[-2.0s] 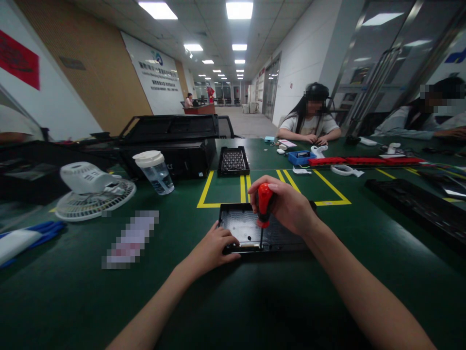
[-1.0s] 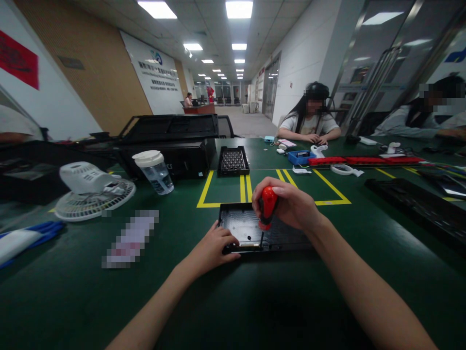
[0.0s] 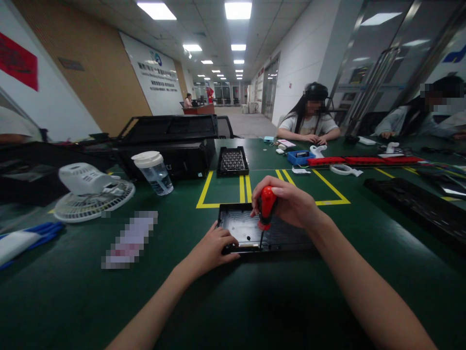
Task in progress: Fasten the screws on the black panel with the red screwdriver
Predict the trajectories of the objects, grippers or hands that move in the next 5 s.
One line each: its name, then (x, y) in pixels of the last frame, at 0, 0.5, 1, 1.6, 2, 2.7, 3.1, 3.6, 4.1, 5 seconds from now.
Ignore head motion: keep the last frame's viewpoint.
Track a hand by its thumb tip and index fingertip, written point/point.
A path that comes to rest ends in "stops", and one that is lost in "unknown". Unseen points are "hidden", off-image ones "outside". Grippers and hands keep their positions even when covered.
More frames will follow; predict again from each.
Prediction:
right hand: (273, 191)/(261, 197) (274, 192)/(263, 193) (272, 191)/(267, 190) (264, 192)/(271, 190) (258, 196)/(271, 188) (261, 184)/(259, 187) (269, 183)/(254, 191) (264, 184)/(254, 190) (264, 185)/(260, 188) (263, 188)/(269, 186)

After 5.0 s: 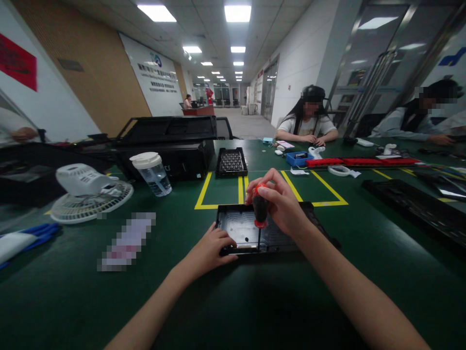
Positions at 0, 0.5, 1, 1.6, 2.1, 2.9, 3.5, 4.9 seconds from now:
right hand: (259, 189)/(265, 187) (259, 192)/(266, 187) (258, 197)/(258, 187) (265, 194)/(251, 197) (267, 193)/(260, 193) (269, 192)/(268, 190) (269, 196)/(272, 194) (260, 193)/(271, 196)

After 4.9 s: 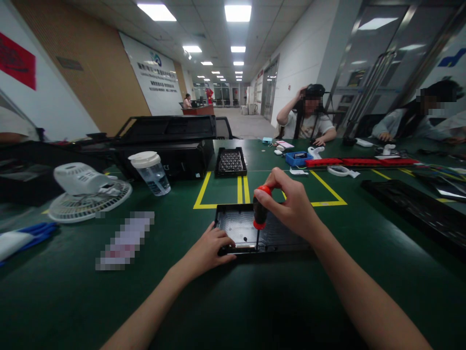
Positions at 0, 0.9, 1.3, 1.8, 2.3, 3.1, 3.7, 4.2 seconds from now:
right hand: (257, 192)/(268, 195) (254, 192)/(268, 195) (252, 193)/(265, 195) (252, 190)/(247, 192) (268, 188)/(254, 201) (266, 190)/(254, 195) (264, 193)/(260, 192) (262, 199)/(264, 197)

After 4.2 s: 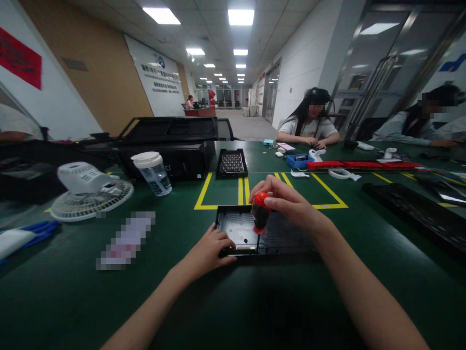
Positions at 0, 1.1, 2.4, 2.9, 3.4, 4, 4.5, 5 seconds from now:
right hand: (265, 201)/(266, 199) (268, 205)/(265, 199) (263, 200)/(273, 199) (260, 192)/(272, 196) (262, 186)/(274, 193) (264, 186)/(279, 194) (260, 193)/(276, 187) (261, 197)/(260, 191)

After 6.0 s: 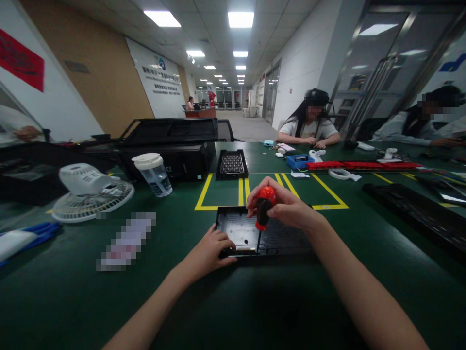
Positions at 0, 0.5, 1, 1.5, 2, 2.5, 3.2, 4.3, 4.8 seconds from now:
right hand: (270, 215)/(263, 196) (264, 215)/(262, 196) (260, 221)/(261, 201) (257, 221)/(262, 202) (257, 215)/(265, 199) (254, 214)/(266, 195) (250, 213)/(265, 194) (251, 215)/(252, 202) (264, 199)/(256, 207)

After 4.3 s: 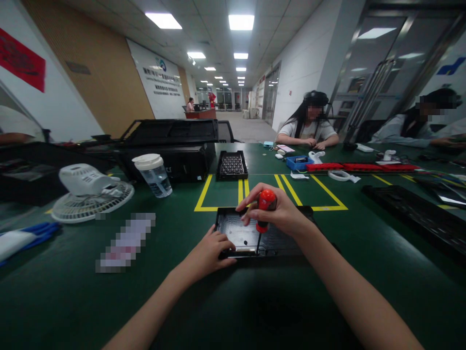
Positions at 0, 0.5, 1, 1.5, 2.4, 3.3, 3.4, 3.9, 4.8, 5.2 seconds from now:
red and black screwdriver: (264, 217) (261, 219) (260, 221) (262, 221) (262, 222) (263, 225) stops
right hand: (251, 216)/(251, 203) (263, 200)/(255, 208) (265, 196)/(252, 209) (267, 198)/(255, 206) (269, 201)/(259, 203) (269, 206)/(259, 205) stops

